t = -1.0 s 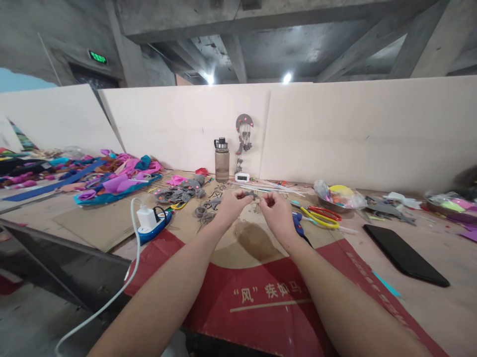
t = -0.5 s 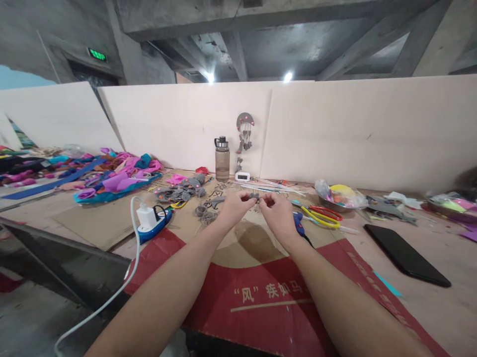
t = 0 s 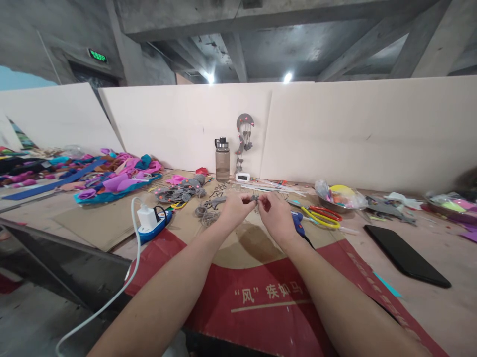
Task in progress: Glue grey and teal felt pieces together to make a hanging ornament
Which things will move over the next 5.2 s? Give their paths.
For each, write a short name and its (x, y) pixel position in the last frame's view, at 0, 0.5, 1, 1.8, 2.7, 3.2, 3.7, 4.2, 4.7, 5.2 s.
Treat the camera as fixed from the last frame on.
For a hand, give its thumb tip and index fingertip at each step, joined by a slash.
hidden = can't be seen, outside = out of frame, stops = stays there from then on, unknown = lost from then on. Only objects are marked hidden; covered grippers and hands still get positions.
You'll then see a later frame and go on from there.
grey and teal felt star: (256, 198) (256, 200) (254, 208) (253, 227) (253, 227) (254, 223) (254, 212) (260, 195) stops
left hand: (255, 203)/(248, 208) (253, 202)/(252, 208) (253, 211)/(250, 215) (260, 196)/(255, 200) (248, 185)/(246, 191) (251, 203)/(248, 211) (249, 203)/(248, 210) (258, 201)/(257, 201) (255, 195)/(251, 197) (255, 196)/(253, 200)
right hand: (262, 202)/(260, 202) (264, 201)/(265, 203) (264, 194)/(266, 193) (257, 195)/(260, 199) (262, 194)/(259, 196) (260, 225)/(254, 220) (255, 216)/(257, 215) (258, 197)/(264, 199) (265, 190)/(264, 194) (262, 192)/(262, 198)

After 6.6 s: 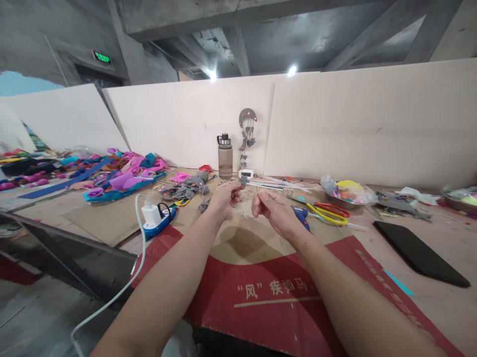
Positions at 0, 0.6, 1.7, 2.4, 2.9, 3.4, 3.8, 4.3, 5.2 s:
grey and teal felt star: (243, 180) (236, 175) (260, 197) (258, 229) stops
left hand: (241, 184)/(240, 184) (233, 180)/(232, 181) (257, 193)/(255, 197) (260, 222)/(258, 224) (261, 196)/(258, 198) (265, 196)/(259, 202) (261, 186)/(260, 197) (264, 192)/(264, 194) (262, 190)/(259, 197)
right hand: (261, 191)/(258, 207) (247, 227)/(235, 240) (262, 191)/(264, 196) (265, 197)/(266, 196) (258, 195)/(262, 197) (259, 195)/(261, 193) (264, 188)/(259, 196) (263, 189)/(261, 193) (263, 193)/(261, 194)

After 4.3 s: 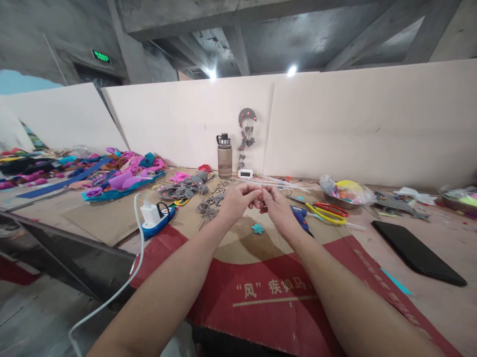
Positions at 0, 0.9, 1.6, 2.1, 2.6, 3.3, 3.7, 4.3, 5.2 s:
left hand: (263, 192)/(263, 194) (261, 190)/(258, 196) (260, 193)/(256, 194) (259, 189)/(255, 195) (259, 191)/(255, 193) (256, 186)/(257, 190) (260, 189)/(260, 194) (248, 185)/(248, 190) (236, 183)/(235, 191)
right hand: (262, 189)/(260, 192) (262, 192)/(260, 193) (258, 196)/(263, 200) (260, 190)/(264, 197) (258, 193)/(260, 195) (263, 187)/(264, 196) (264, 187)/(261, 193) (259, 193)/(256, 190) (212, 246)/(213, 259)

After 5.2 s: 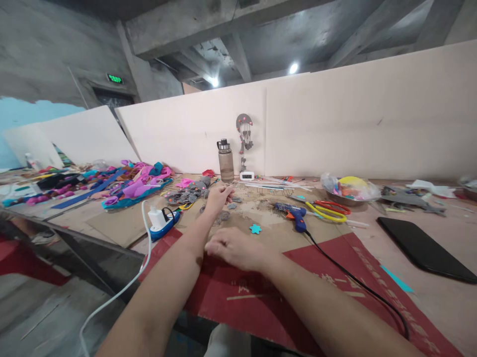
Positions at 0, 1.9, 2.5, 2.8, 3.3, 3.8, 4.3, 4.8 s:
grey yarn: hidden (214, 214) (216, 245) (215, 249) (214, 239) (218, 229) (207, 254) (212, 257)
left hand: (233, 186)/(233, 193) (218, 170)/(218, 175) (227, 197)/(223, 204) (230, 199)/(224, 205) (231, 199)/(225, 206) stops
right hand: (207, 245)/(210, 258) (226, 216)/(220, 215) (210, 257)/(220, 266) (210, 253)/(211, 255) (219, 225)/(217, 225) (195, 276)/(181, 268) (218, 262)/(195, 256) (220, 220)/(222, 218)

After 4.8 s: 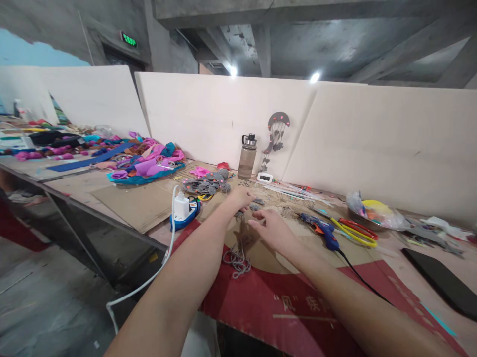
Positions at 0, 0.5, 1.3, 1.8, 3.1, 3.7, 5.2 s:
grey yarn: (238, 259) (238, 257) (245, 252) (249, 223) (257, 209) (301, 295) (343, 303)
left hand: (258, 198)/(253, 204) (254, 202)/(249, 206) (304, 216)/(300, 223) (213, 153)/(220, 157) (230, 155)/(236, 166) (286, 205)/(279, 214) (251, 171)/(251, 175)
right hand: (251, 221)/(251, 219) (253, 210)/(252, 215) (317, 196)/(321, 194) (393, 198)/(417, 195) (460, 190)/(459, 222) (280, 220)/(275, 223) (315, 215)/(307, 232)

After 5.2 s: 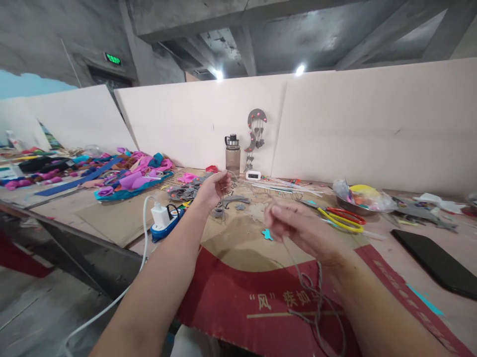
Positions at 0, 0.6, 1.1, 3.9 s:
grey yarn: (312, 296) (309, 304) (309, 302) (280, 250)
left hand: (226, 172)/(228, 176) (257, 214)/(261, 215) (254, 188)/(258, 208) (208, 173)/(210, 182)
right hand: (272, 209)/(269, 227) (247, 212)/(235, 227) (257, 208)/(257, 216) (278, 195)/(274, 203)

